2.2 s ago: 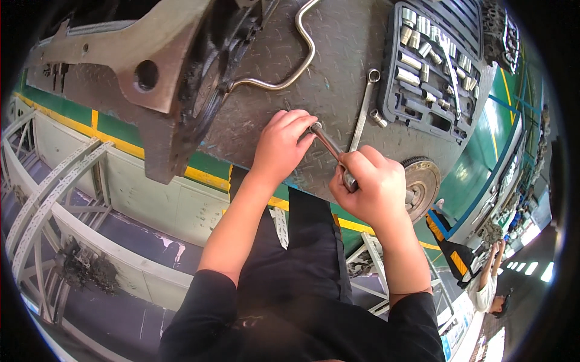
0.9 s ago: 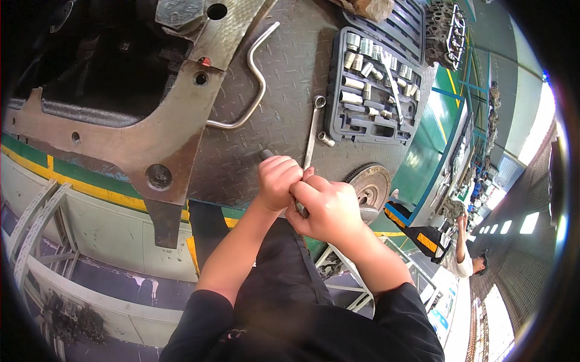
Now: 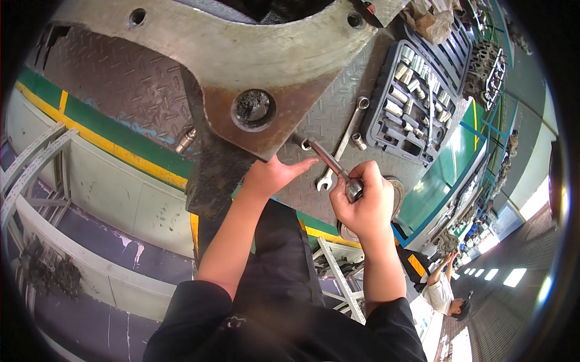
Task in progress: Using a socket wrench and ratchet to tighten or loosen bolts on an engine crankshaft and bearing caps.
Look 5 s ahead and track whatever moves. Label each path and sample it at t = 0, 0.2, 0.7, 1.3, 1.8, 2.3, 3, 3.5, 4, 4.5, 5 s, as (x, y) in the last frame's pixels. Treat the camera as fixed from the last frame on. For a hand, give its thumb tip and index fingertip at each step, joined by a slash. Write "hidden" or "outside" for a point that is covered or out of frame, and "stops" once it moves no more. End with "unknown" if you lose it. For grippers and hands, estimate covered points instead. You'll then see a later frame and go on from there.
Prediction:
ratchet wrench with dark grip: (357, 191) (351, 195) (345, 184) (330, 184) (330, 191) (324, 189) (340, 198) (353, 206) (398, 160) (403, 163) (403, 163)
steel extension bar: (328, 159) (323, 164) (318, 159) hidden hidden hidden hidden (275, 123) (283, 155) (298, 156) (316, 158)
left hand: (311, 160)/(289, 123) (305, 157)/(303, 139) (303, 156)/(304, 140) (341, 169)/(333, 167) (347, 165)/(325, 169) (341, 158)/(320, 165) (319, 132)/(313, 135) (297, 108)/(289, 122) (311, 134)/(295, 142) (313, 141)/(309, 140) (301, 155)/(304, 141)
right hand: (339, 181)/(354, 178) (335, 185)/(348, 181) (328, 177)/(341, 175) (320, 178)/(333, 170) (323, 181)/(334, 178) (319, 184)/(331, 177) (324, 166)/(328, 151) (349, 203)/(345, 176) (390, 135)/(401, 125) (293, 179)/(309, 167) (321, 173)/(313, 173)

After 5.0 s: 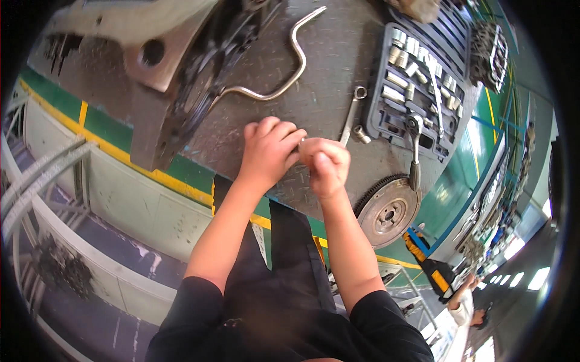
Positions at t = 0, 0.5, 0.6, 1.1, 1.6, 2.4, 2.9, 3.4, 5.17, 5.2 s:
deep steel socket: hidden (305, 144) (300, 144) (305, 140) (306, 137) (307, 141) (284, 156) hidden hidden hidden
steel extension bar: (306, 148) (335, 160) (329, 160) (315, 173) (325, 150) (313, 161) (294, 156) hidden hidden hidden
left hand: (300, 153)/(301, 137) (308, 154)/(306, 135) (303, 155)/(302, 136) (301, 148)/(298, 136) (304, 146)/(299, 136) (305, 151)/(301, 135) (385, 174)/(370, 158) (368, 138)/(347, 137) (310, 142)/(294, 116) (294, 144)/(275, 118)
right hand: (311, 161)/(306, 164) (385, 165)/(363, 170) (370, 166)/(352, 170) (367, 194)/(350, 191) (358, 149)/(343, 152) (344, 170)/(332, 167) (335, 176)/(330, 169) (311, 173)/(311, 168) (302, 161)/(293, 155) (307, 160)/(297, 154)

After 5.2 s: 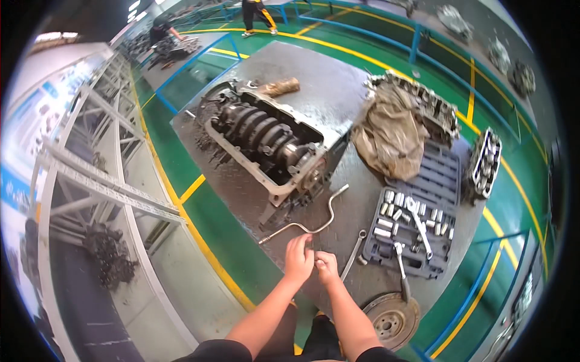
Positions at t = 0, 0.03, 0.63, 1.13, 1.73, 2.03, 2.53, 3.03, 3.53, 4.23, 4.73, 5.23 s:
deep steel socket: hidden hidden (310, 262) (151, 268) (85, 159) (86, 138) (83, 127) (73, 124) (74, 126) (76, 131) (111, 156) (117, 166)
steel extension bar: hidden hidden (377, 286) (213, 257) (114, 158) (110, 137) (89, 126) (82, 118) (82, 124) (83, 128) (125, 158) (130, 171)
left hand: (323, 252)/(317, 238) (316, 253)/(309, 238) (320, 270)/(319, 260) (157, 263)/(160, 258) (97, 164)/(107, 153) (103, 150)/(107, 136) (105, 132)/(101, 124) (92, 124)/(90, 120) (94, 120)/(89, 123) (97, 127)/(91, 130) (131, 162)/(126, 163) (133, 176)/(130, 173)
right hand: (317, 261)/(317, 264) (319, 260)/(319, 263) (365, 283)/(367, 287) (212, 247)/(219, 255) (121, 162)/(113, 153) (113, 140)/(110, 131) (89, 131)/(89, 123) (80, 119)/(81, 111) (81, 126)/(81, 120) (83, 130)/(82, 124) (123, 159)/(128, 156) (128, 173)/(132, 169)

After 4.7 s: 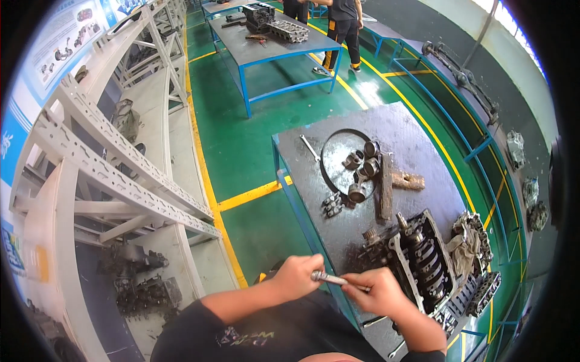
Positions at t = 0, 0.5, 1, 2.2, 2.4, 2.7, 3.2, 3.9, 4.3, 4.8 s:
deep steel socket: (315, 275) (291, 272) (289, 260) hidden hidden (320, 332) (312, 321) hidden hidden (325, 308)
steel extension bar: (337, 281) (308, 278) (309, 277) (346, 349) (347, 351) (341, 344) (337, 332) (350, 334) (359, 335) (355, 312)
left hand: (325, 274)/(316, 273) (297, 273)/(292, 268) (302, 269)/(293, 261) (344, 332)/(341, 331) (341, 338)/(338, 335) (328, 335)/(326, 333) (324, 321)/(321, 321) (341, 323)/(331, 324) (344, 328)/(335, 327) (328, 318)/(325, 313)
right hand: (345, 290)/(344, 280) (316, 287)/(314, 276) (310, 292)/(311, 287) (343, 359)/(345, 349) (343, 356)/(349, 346) (338, 351)/(343, 341) (334, 340)/(336, 328) (345, 338)/(349, 329) (352, 340)/(356, 329) (356, 319)/(358, 309)

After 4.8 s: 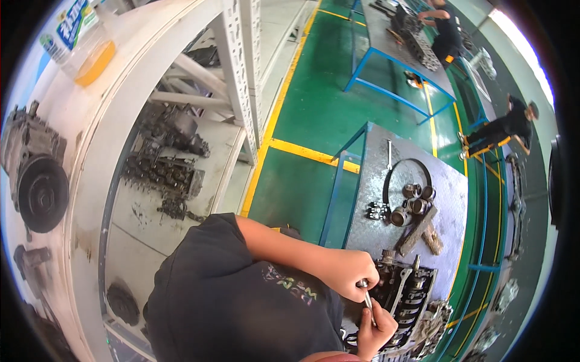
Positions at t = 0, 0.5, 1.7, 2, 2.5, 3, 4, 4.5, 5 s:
deep steel socket: (362, 284) (327, 252) hidden hidden hidden hidden hidden hidden outside
steel extension bar: (369, 303) (343, 269) outside outside outside outside hidden hidden hidden
left hand: (358, 294)/(357, 289) (328, 262)/(329, 257) outside outside outside outside outside outside outside
right hand: (366, 310)/(373, 302) (342, 277)/(348, 268) outside outside outside outside outside outside outside

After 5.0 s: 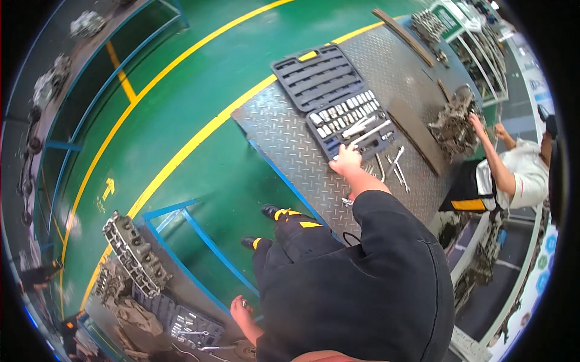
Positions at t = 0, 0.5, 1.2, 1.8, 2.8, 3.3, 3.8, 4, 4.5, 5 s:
ratchet wrench with dark grip: (218, 348) (218, 348) (218, 348) (218, 348) (218, 348) (218, 348) (218, 348) (218, 348) (215, 342) outside
deep steel socket: (244, 303) (229, 293) hidden hidden outside outside outside outside outside hidden
shiny steel extension bar: hidden hidden (297, 350) outside outside outside outside outside outside outside
left hand: (237, 298)/(241, 297) (224, 288)/(227, 287) (295, 344)/(289, 341) outside outside outside outside outside outside outside
right hand: (334, 163)/(345, 149) (335, 156)/(336, 154) (307, 346)/(304, 343) outside outside outside outside outside (211, 341)/(212, 338) outside

